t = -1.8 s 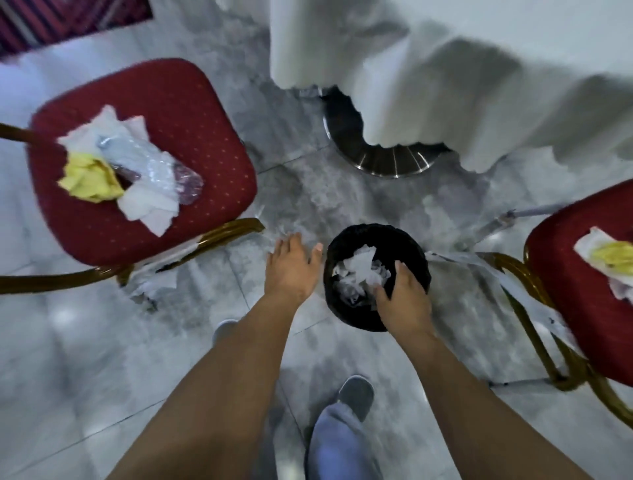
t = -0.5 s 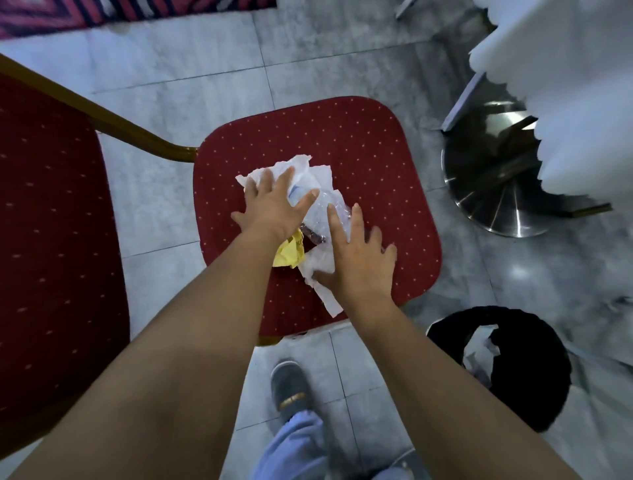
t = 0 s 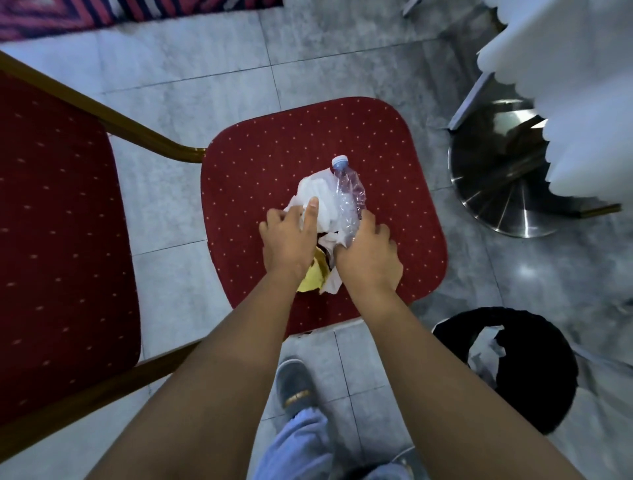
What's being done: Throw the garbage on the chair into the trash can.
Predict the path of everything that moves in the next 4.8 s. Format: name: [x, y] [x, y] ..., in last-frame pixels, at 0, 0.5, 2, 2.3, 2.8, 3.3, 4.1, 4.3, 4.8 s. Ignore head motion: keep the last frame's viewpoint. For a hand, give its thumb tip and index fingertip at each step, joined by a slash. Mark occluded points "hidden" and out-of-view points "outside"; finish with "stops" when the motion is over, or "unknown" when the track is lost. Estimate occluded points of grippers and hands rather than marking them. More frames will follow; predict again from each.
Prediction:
clear bottle with white and yellow crumpled paper: [324, 220] [337, 242] [503, 359] [502, 351] stops
green-label bottle with white and yellow crumpled paper: outside outside outside outside outside outside outside outside [529, 391]
left hand: [313, 202]/[306, 211] [336, 217]/[336, 243] [561, 369]/[533, 361] outside/[600, 387] outside outside outside outside [618, 417]/[557, 394]
right hand: [337, 242]/[367, 210] [340, 251]/[353, 228] [586, 413]/[584, 407] outside outside outside outside outside [603, 422]/[600, 416]

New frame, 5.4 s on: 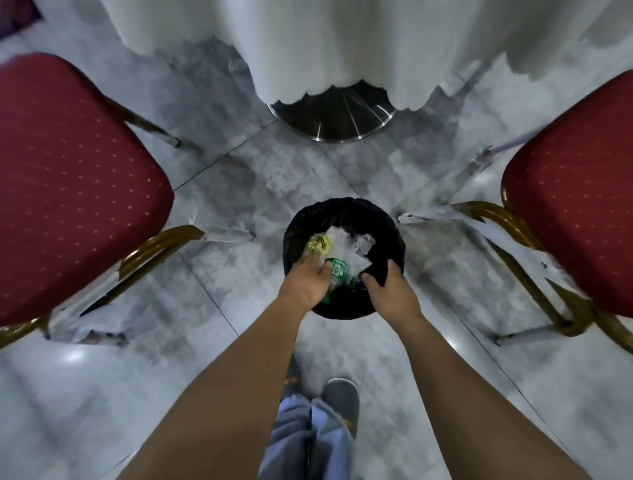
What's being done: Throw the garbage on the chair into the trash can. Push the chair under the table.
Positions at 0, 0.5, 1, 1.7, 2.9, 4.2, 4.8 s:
left hand: [329, 260]/[318, 249] [292, 335]/[258, 278] unknown
right hand: [364, 271]/[390, 257] [367, 342]/[390, 279] outside unknown

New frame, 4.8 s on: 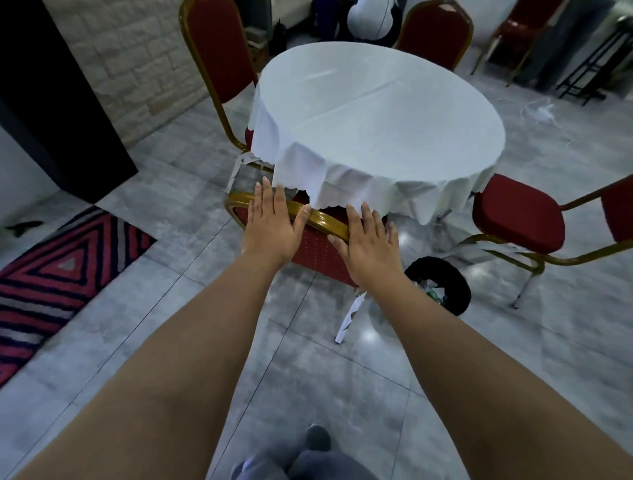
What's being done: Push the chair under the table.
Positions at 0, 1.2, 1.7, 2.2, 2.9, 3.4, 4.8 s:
red padded chair with gold frame: [522, 215] [522, 215] [522, 215] [522, 215] [522, 215] [522, 215] [540, 201]
left hand: [304, 207]/[274, 184] [393, 205]/[383, 179] [582, 264]/[562, 237] outside outside outside outside
right hand: [333, 233]/[352, 205] [429, 248]/[448, 228] [616, 303]/outside outside outside outside outside

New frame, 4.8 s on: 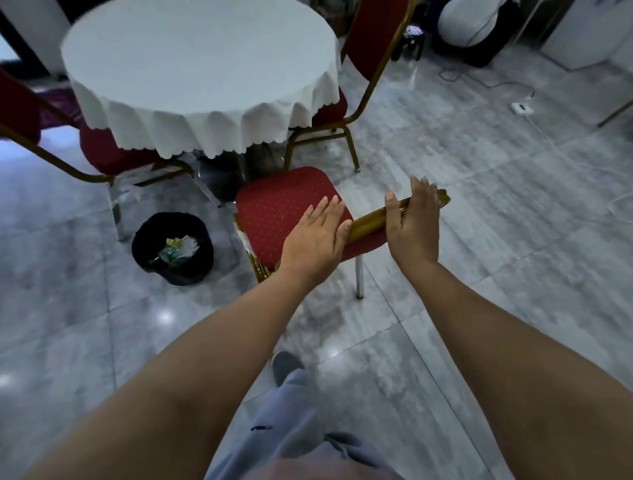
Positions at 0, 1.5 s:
red padded chair with gold frame: [302, 218] [291, 175]
left hand: [345, 221]/[338, 201] [261, 107]/[251, 100]
right hand: [392, 193]/[414, 180] [294, 95]/[314, 87]

